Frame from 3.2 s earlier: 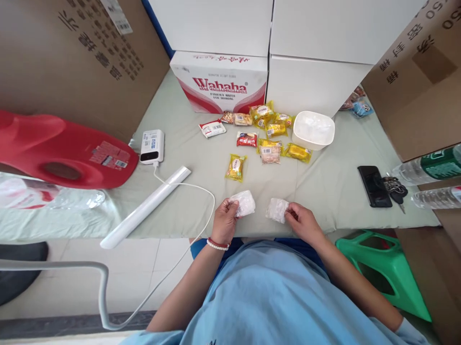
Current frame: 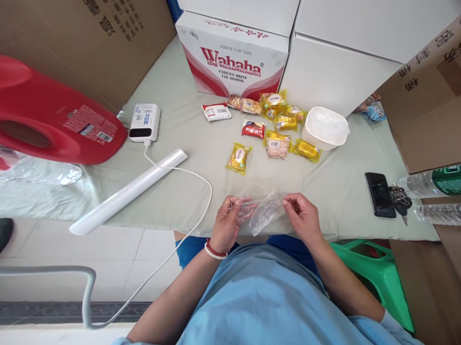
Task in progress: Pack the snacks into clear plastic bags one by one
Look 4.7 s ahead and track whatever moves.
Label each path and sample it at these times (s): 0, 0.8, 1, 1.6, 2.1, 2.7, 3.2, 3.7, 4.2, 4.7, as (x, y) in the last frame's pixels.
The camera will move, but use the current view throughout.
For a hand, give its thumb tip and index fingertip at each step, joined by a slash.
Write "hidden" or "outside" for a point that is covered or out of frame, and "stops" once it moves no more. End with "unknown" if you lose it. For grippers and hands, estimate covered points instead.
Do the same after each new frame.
clear plastic bag: (261, 212) (266, 205) (267, 207) (265, 213) (263, 208) (266, 216) (265, 222) (254, 217) (259, 215) (272, 210)
left hand: (242, 200)/(240, 206) (231, 206)/(231, 205) (244, 209)/(238, 207) (235, 214)/(229, 214) (238, 218)/(228, 199) (242, 226)/(230, 201) (253, 213)/(249, 214) (234, 200)/(230, 206) (217, 226)/(219, 224) (260, 202)/(257, 208)
right hand: (279, 202)/(280, 202) (295, 202)/(296, 202) (291, 205)/(293, 203) (297, 208)/(295, 197) (312, 185)/(314, 183) (247, 200)/(244, 202) (252, 208)/(250, 210) (275, 207)/(271, 209) (306, 227)/(297, 222) (282, 192)/(282, 197)

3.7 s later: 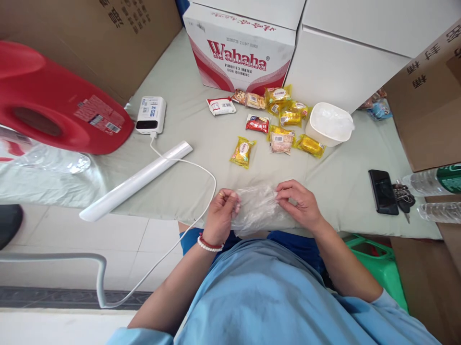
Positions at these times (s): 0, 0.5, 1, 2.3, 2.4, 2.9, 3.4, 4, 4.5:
clear plastic bag: (257, 208) (262, 207) (275, 203) (277, 213) (274, 208) (272, 205) (274, 196) (278, 202) (278, 193)
left hand: (239, 191)/(234, 198) (221, 216)/(223, 216) (264, 195)/(260, 201) (240, 199)/(243, 197) (236, 195)/(236, 193) (236, 194)/(234, 194) (241, 198)/(247, 192) (257, 199)/(260, 185) (250, 184)/(243, 172)
right hand: (279, 198)/(274, 201) (309, 221)/(300, 215) (286, 185)/(285, 191) (263, 181)/(259, 182) (264, 169)/(262, 170) (259, 175)/(259, 176) (268, 155)/(267, 157) (277, 158)/(275, 155) (290, 227)/(279, 213)

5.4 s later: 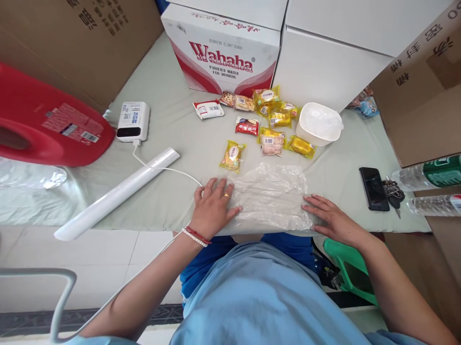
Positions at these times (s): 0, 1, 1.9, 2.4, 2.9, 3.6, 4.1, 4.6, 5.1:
clear plastic bag: (269, 197) (261, 201) stops
orange snack in clear wrapper: (244, 103) (239, 100) (268, 196) (264, 200) (264, 205) stops
pink snack in clear wrapper: (272, 145) (272, 145) (272, 145) (272, 145) (272, 145) (272, 145) (272, 145) (267, 152) (261, 199)
red and white snack packet: (247, 127) (247, 127) (247, 127) (247, 127) (245, 127) (235, 140) stops
left hand: (238, 206)/(232, 186) (238, 216)/(232, 189) (236, 215)/(232, 188) (240, 222)/(232, 188) (239, 221)/(231, 187) (239, 219)/(231, 187) stops
right hand: (313, 224)/(302, 208) (243, 106)/(242, 95) (272, 205)/(266, 186) (267, 209)/(263, 191) (254, 141)/(250, 124) (265, 152)/(261, 150) (284, 163)/(284, 148) (266, 161)/(267, 146) (261, 212)/(259, 192)

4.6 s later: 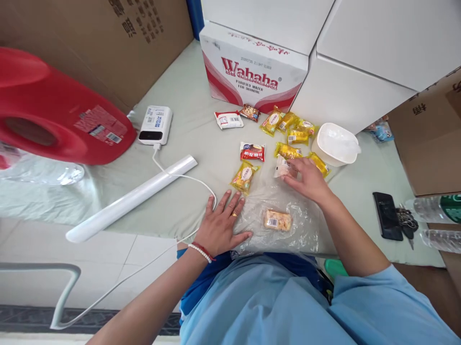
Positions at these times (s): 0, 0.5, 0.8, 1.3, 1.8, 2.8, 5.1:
clear plastic bag: (277, 220) (277, 220) (277, 220) (276, 223) (279, 220) (280, 218) (261, 216)
pink snack in clear wrapper: (285, 168) (275, 216) (276, 217) (279, 218) (279, 218) hidden (265, 215)
left hand: (250, 232)/(245, 199) (250, 231)/(246, 199) (239, 232)/(248, 213) (236, 251)/(250, 249) (246, 208)/(242, 210) (285, 226)/(292, 215) (235, 199)/(237, 199)
right hand: (283, 177)/(284, 162) (275, 230)/(274, 208) (275, 235)/(276, 208) (307, 259)/(298, 251) (312, 224)/(309, 226) (326, 249)/(305, 219) (277, 232)/(265, 228)

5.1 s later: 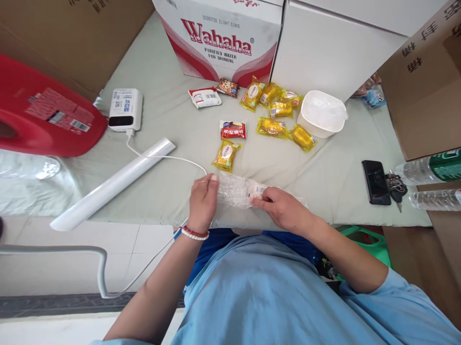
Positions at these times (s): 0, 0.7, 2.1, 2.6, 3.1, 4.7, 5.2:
clear plastic bag: (243, 193) (264, 195) (255, 191) (255, 191) (289, 187) hidden hidden
pink snack in clear wrapper: (249, 193) hidden (255, 187) (255, 187) (279, 187) hidden hidden
left hand: (215, 178)/(219, 179) (269, 195)/(270, 194) (263, 221)/(269, 211) (261, 194)/(252, 189) (296, 224)/(290, 218) unknown
right hand: (260, 206)/(249, 204) (269, 218)/(257, 214) (261, 180)/(260, 185) (267, 188)/(263, 188) (295, 193)/(290, 195) (358, 91)/(371, 88) (366, 86)/(372, 81)

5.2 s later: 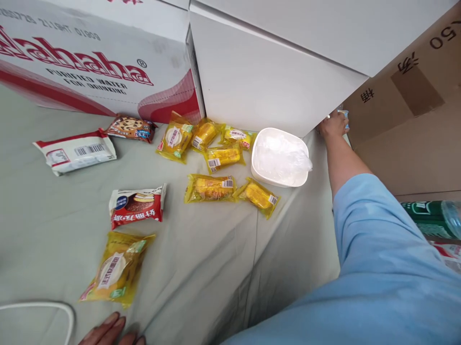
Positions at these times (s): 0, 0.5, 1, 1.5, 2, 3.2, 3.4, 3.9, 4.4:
clear plastic bag: (290, 158) (290, 158) (321, 142) (188, 311) (162, 323) (168, 343) outside outside outside
right hand: (326, 116)/(330, 110) (308, 141)/(304, 135) (326, 141)/(324, 140) (181, 326)/(194, 298) (183, 323)/(189, 287) outside/(181, 339) outside/(207, 324) outside (262, 327)/(268, 307)

